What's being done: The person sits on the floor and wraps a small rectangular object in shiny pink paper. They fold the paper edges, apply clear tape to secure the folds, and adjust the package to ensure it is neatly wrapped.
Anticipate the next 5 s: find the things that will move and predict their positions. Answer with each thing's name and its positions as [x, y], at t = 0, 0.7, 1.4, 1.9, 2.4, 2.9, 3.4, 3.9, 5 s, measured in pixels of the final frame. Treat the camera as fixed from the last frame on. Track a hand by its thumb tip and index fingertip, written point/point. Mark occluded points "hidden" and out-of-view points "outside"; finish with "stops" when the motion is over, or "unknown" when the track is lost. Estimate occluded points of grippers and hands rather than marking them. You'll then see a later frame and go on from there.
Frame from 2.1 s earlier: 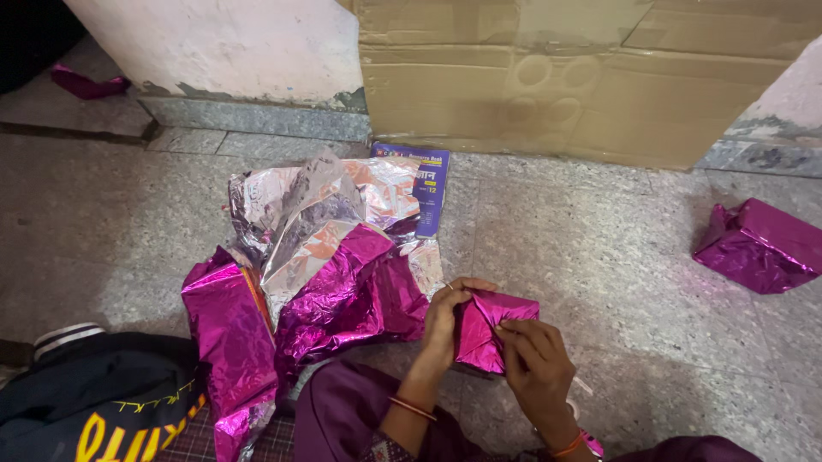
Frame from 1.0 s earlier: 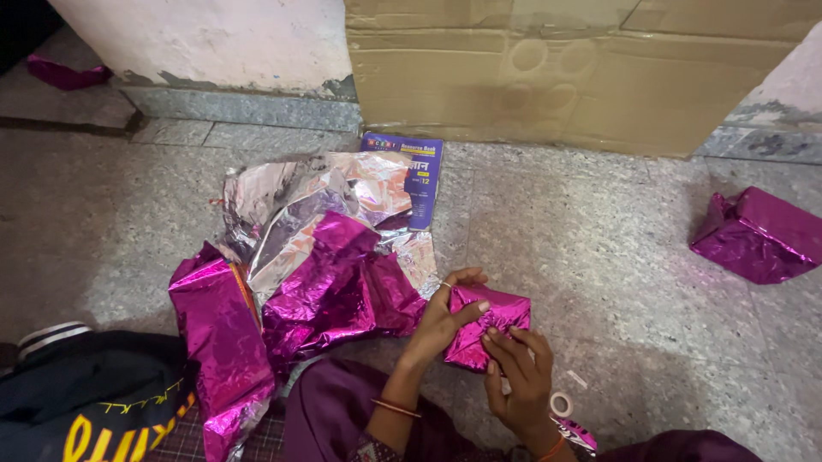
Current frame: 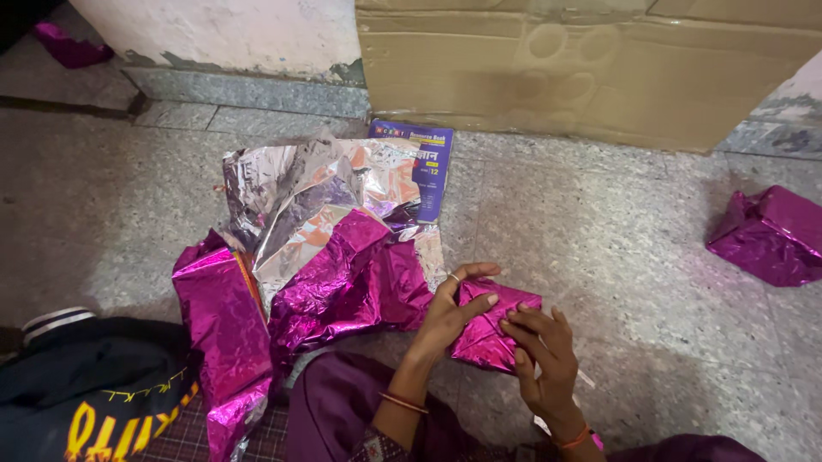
left hand: [495, 300]/[494, 271] [470, 270]/[495, 266] [476, 283]/[475, 274] [499, 308]/[491, 315] [502, 309]/[493, 317] [495, 301]/[503, 269] [495, 303]/[496, 262] [483, 285]/[498, 265] [498, 350]/[505, 333]
right hand: [515, 346]/[505, 326] [521, 344]/[507, 322] [522, 343]/[507, 322] [591, 329]/[557, 303] [535, 339]/[515, 314] [532, 339]/[511, 317] [505, 348]/[507, 329] [511, 344]/[506, 333] [557, 360]/[535, 341]

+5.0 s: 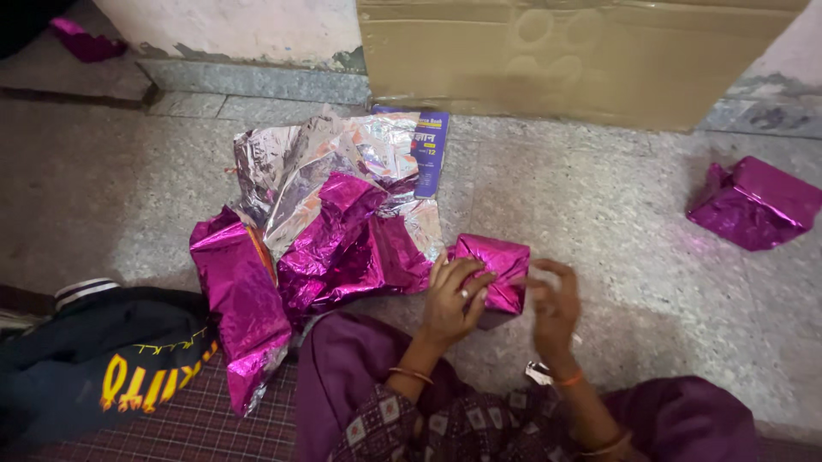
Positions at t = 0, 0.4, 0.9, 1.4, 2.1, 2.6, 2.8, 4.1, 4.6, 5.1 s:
small box wrapped in shiny pink paper: [489, 278] [481, 277] [484, 271] [486, 266] [490, 263] [486, 268] [484, 261] [485, 263] [483, 259] [482, 257]
left hand: [486, 291]/[491, 275] [475, 283]/[481, 271] [477, 277]/[484, 266] [480, 275]/[487, 261] [485, 272]/[491, 259] [497, 275]/[493, 269] [496, 269]/[493, 260] [495, 262]/[495, 253] [492, 263]/[492, 253] [488, 260]/[489, 249]
right hand: [538, 292]/[518, 281] [617, 308]/[605, 311] [557, 315]/[558, 311] [496, 335]/[500, 326] [549, 321]/[540, 309] [566, 308]/[558, 284] [570, 299]/[565, 274] [547, 271]/[538, 251] [595, 281]/[588, 276] [617, 263]/[611, 252]

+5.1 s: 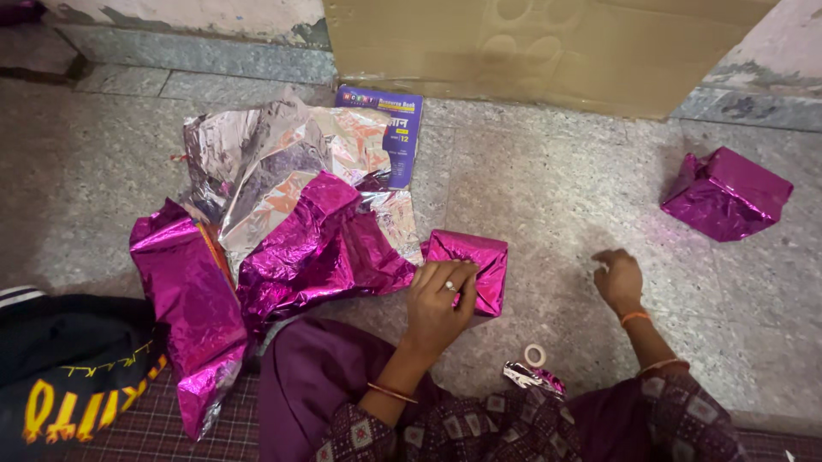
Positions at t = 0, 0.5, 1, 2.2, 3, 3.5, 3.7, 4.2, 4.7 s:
right hand: [598, 267]/[592, 255] [593, 292]/[588, 287] [567, 291]/[563, 277] [531, 295]/[523, 287] [511, 320]/[508, 312] [534, 323]/[521, 318] [535, 326]/[527, 319] [526, 335]/[523, 326] [527, 329]/[526, 326]

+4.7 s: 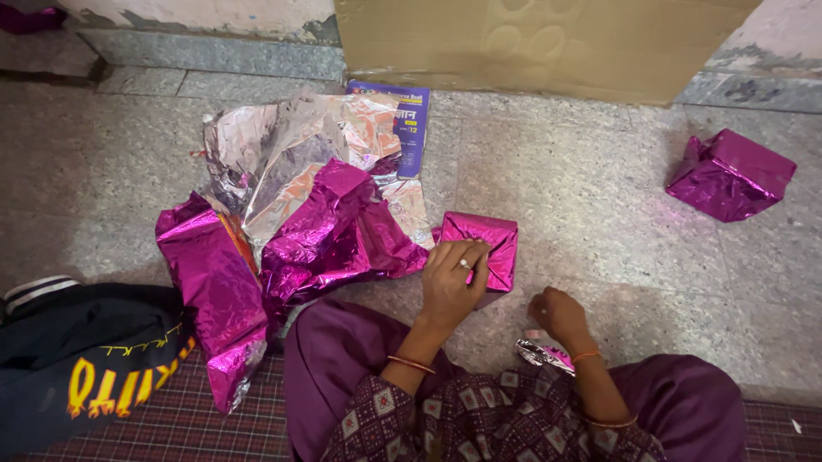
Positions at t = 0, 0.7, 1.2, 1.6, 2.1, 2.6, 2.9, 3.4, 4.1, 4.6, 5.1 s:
strip of clear tape: hidden [548, 270] [490, 250] hidden hidden hidden hidden hidden hidden hidden hidden
right hand: [536, 313]/[534, 311] [558, 272]/[553, 259] [505, 262]/[497, 247] [503, 273]/[492, 256] [503, 275]/[491, 253] [505, 276]/[491, 253] [507, 286]/[493, 254] [516, 292]/[499, 261] [517, 287]/[495, 251] [518, 285]/[502, 262] [519, 288]/[505, 270]

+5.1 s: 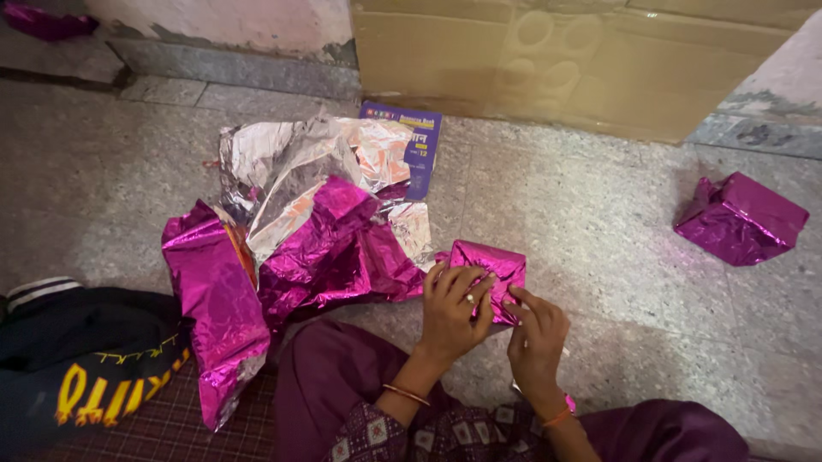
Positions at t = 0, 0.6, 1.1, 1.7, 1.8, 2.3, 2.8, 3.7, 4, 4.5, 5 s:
left hand: [488, 297]/[493, 277] [491, 299]/[493, 278] [486, 298]/[487, 278] [475, 284]/[458, 244] [473, 284]/[454, 245] [470, 289]/[453, 249] [468, 288]/[449, 248] [460, 284]/[444, 246] [457, 282]/[443, 244] [449, 278]/[435, 242] [460, 278]/[462, 254]
right hand: [523, 323]/[509, 304] [519, 323]/[505, 286] [537, 309]/[537, 280] [501, 311]/[502, 281] [518, 306]/[514, 277] [499, 313]/[499, 287] [572, 318]/[568, 307] [473, 371]/[467, 362] [465, 377]/[455, 369] [481, 385]/[480, 377] [540, 324]/[538, 308]

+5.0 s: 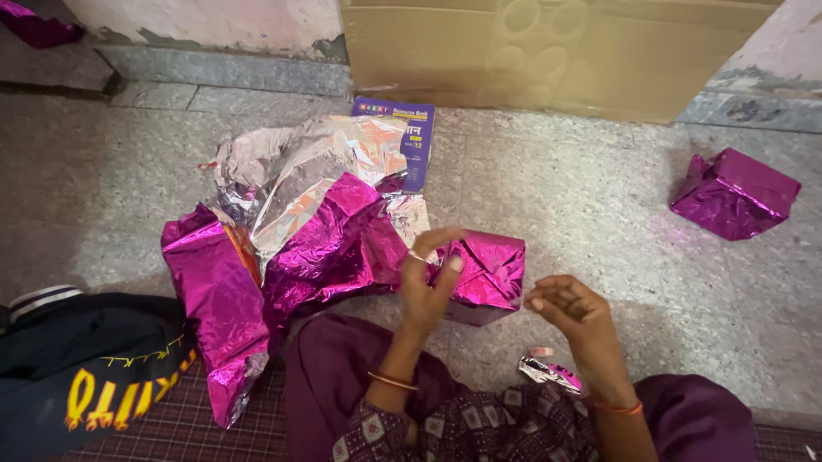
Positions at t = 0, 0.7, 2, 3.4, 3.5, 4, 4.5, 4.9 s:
small box wrapped in shiny pink paper: [485, 275] [485, 275] [468, 259] [487, 279] stops
small roll of clear tape: [541, 352] [541, 352] hidden hidden [572, 330] [577, 340] stops
strip of clear tape: hidden hidden hidden hidden hidden [578, 300] [570, 314] [588, 319]
left hand: [456, 261]/[457, 238] [413, 250]/[412, 230] [470, 290]/[418, 225] [485, 322]/[437, 233] [482, 322]/[434, 231] [439, 272]/[409, 225] [551, 343]/[546, 285] [545, 356]/[544, 303]
right hand: [536, 302]/[534, 287] [549, 305]/[551, 301] [535, 321]/[530, 306] [539, 309]/[537, 298] [557, 305]/[555, 294] [601, 304]/[596, 287] [608, 320]/[607, 301] [629, 320]/[635, 305]

